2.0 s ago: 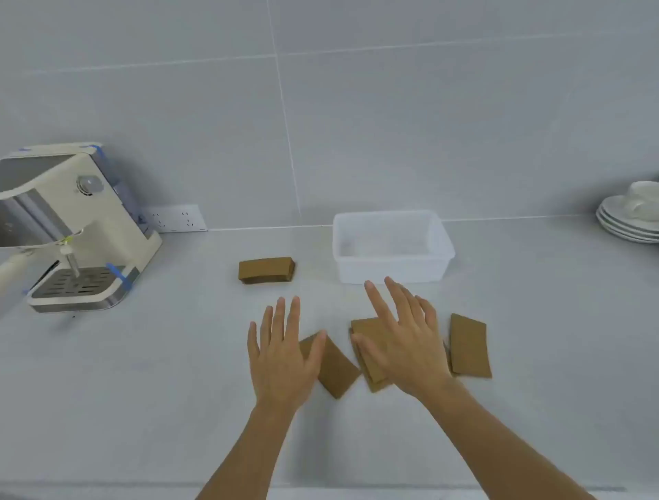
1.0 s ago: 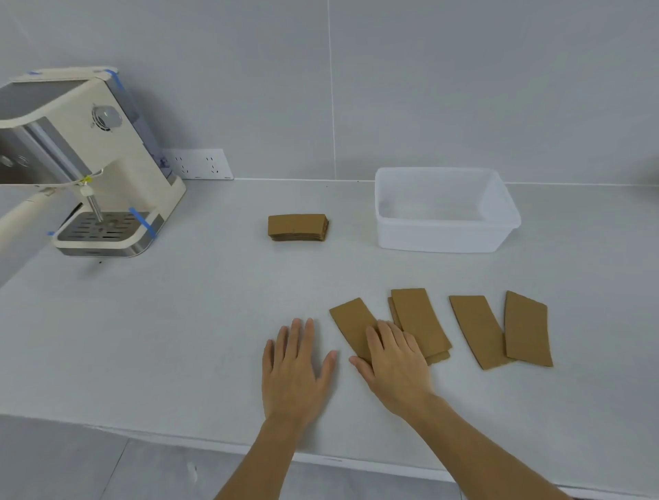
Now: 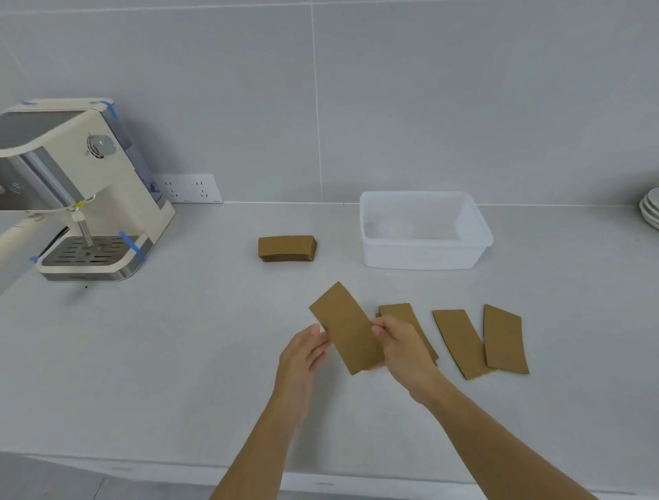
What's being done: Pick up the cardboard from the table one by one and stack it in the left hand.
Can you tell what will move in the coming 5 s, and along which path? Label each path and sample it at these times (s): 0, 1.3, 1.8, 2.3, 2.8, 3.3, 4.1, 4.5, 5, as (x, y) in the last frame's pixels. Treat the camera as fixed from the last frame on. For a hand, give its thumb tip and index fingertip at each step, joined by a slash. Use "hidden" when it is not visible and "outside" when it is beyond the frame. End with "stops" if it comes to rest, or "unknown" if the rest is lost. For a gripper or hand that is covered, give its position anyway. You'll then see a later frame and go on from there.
brown cardboard sleeve: (347, 328) (360, 347) (365, 350) (357, 345) hidden hidden hidden hidden hidden
brown cardboard sleeve: (406, 323) (402, 332) (415, 302) (407, 304) (343, 340) (342, 350) (349, 355) (345, 353) hidden
brown cardboard sleeve: hidden hidden (423, 337) (423, 337) (423, 337) (423, 337) (410, 327) (419, 325) (379, 338)
left hand: (322, 327)/(330, 325) (344, 315)/(359, 315) (346, 316)/(361, 315) (340, 309)/(355, 309) (340, 311)/(351, 305) (344, 319)/(350, 315) (350, 323)/(357, 323) (346, 320)/(352, 320) (361, 320)/(374, 322)
right hand: (378, 323)/(363, 333) (393, 343)/(410, 318) (422, 318)/(431, 327) (431, 297)/(419, 295) (358, 322)/(353, 324) (377, 328)/(384, 324) (399, 344)/(412, 336) (442, 322)/(432, 329) (397, 333)/(383, 337)

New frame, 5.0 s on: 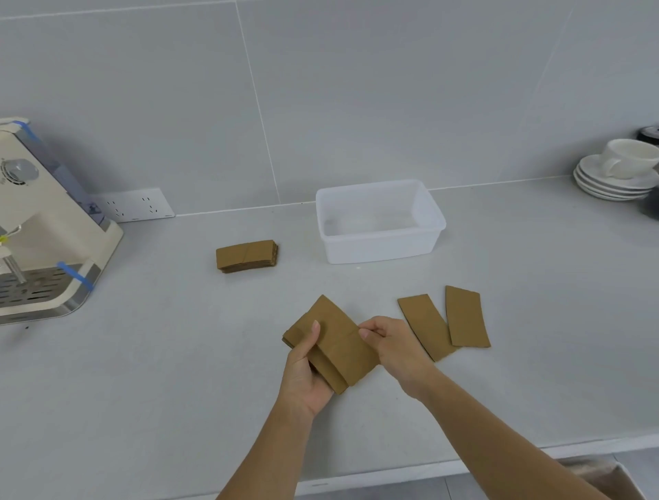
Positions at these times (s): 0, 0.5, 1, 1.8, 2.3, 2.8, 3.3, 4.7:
brown cardboard sleeve: (338, 339) (335, 353) (359, 333) (374, 319) (380, 314) hidden hidden hidden
brown cardboard sleeve: (426, 327) (426, 327) (420, 310) (416, 299) (415, 301) (386, 315) (402, 326) (414, 330)
brown cardboard sleeve: (466, 318) (466, 318) (466, 318) (466, 318) (466, 318) (466, 318) (466, 318) (468, 287)
left hand: (325, 320)/(339, 320) (340, 329)/(344, 315) (356, 316)/(358, 307) (368, 306)/(367, 299) (370, 297)/(370, 294) (383, 295)/(396, 296) (406, 301)/(408, 294) (413, 307)/(409, 300)
right hand: (362, 328)/(350, 333) (355, 338)/(350, 341) (410, 315)/(426, 302) (416, 309)/(426, 295) (431, 289)/(416, 289) (396, 298)/(384, 297) (408, 308)/(406, 303) (477, 279)/(454, 281)

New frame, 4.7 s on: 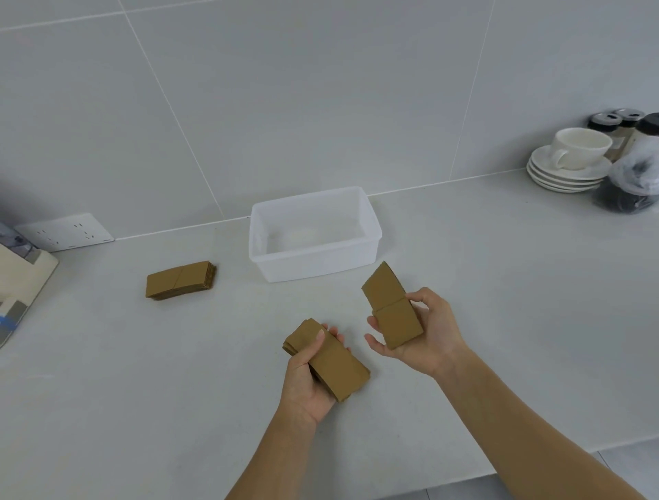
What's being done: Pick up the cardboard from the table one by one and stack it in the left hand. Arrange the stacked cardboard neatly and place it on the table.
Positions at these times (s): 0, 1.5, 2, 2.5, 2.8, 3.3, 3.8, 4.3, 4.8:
brown cardboard sleeve: (392, 305) (302, 375) (292, 389) (268, 381) (274, 361) (268, 370) (257, 327) (187, 299) (155, 282)
left hand: (332, 332)/(334, 322) (315, 355)/(318, 341) (315, 378)/(306, 347) (290, 365)/(282, 337) (251, 352)/(239, 326) (278, 325)/(262, 321) (243, 302)/(235, 301) (164, 304)/(163, 312) (137, 285)/(127, 294)
right hand: (399, 297)/(379, 299) (307, 361)/(303, 327) (303, 349)/(286, 340) (291, 341)/(283, 343) (299, 327)/(292, 329) (280, 319)/(278, 330) (252, 317)/(258, 269) (234, 299)/(232, 291) (199, 284)/(197, 280)

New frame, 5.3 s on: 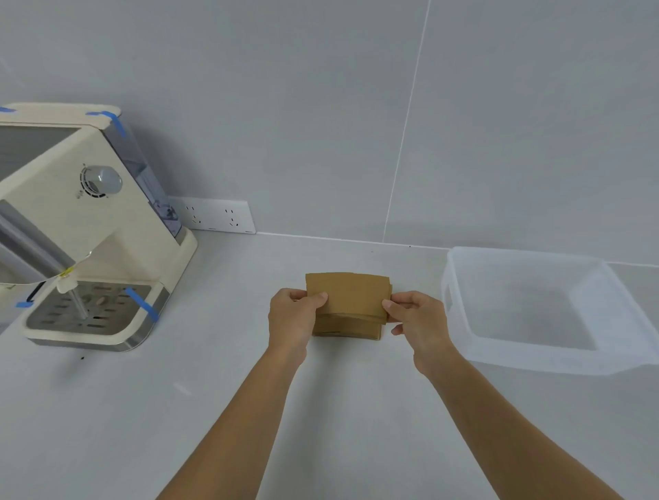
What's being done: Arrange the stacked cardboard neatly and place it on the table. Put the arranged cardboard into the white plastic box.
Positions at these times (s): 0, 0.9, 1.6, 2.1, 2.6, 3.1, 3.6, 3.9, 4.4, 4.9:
brown cardboard sleeve: (349, 295) (342, 312) hidden hidden hidden hidden hidden hidden hidden hidden
stack of brown cardboard sleeves: (347, 326) (342, 322) (348, 317) (349, 334) (349, 329) (350, 342) (349, 341) (343, 343) (351, 340) (352, 327)
left hand: (324, 290)/(312, 293) (327, 293)/(298, 297) (344, 320)/(336, 299) (337, 330)/(324, 300) (312, 303)/(329, 308) (315, 319)/(329, 328) (333, 319)/(334, 321) (333, 368)/(322, 323) (327, 359)/(322, 329) (330, 342)/(322, 311)
right hand: (385, 301)/(386, 299) (367, 300)/(386, 312) (357, 322)/(356, 306) (356, 336)/(369, 306) (377, 301)/(369, 307) (377, 316)/(368, 325) (377, 311)/(368, 324) (377, 311)/(369, 327) (370, 345)/(374, 315) (382, 338)/(390, 312)

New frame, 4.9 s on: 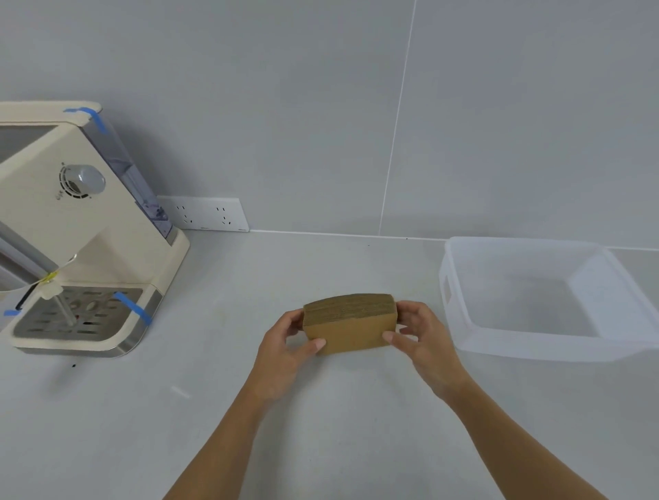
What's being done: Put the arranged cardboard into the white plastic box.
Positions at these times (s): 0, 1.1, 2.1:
stack of brown cardboard sleeves: (350, 323) (546, 277) (505, 280)
left hand: (328, 339)/(319, 308) (526, 277)/(516, 276) (485, 273)/(467, 275)
right hand: (381, 333)/(388, 306) (580, 281)/(574, 282) (538, 279)/(538, 286)

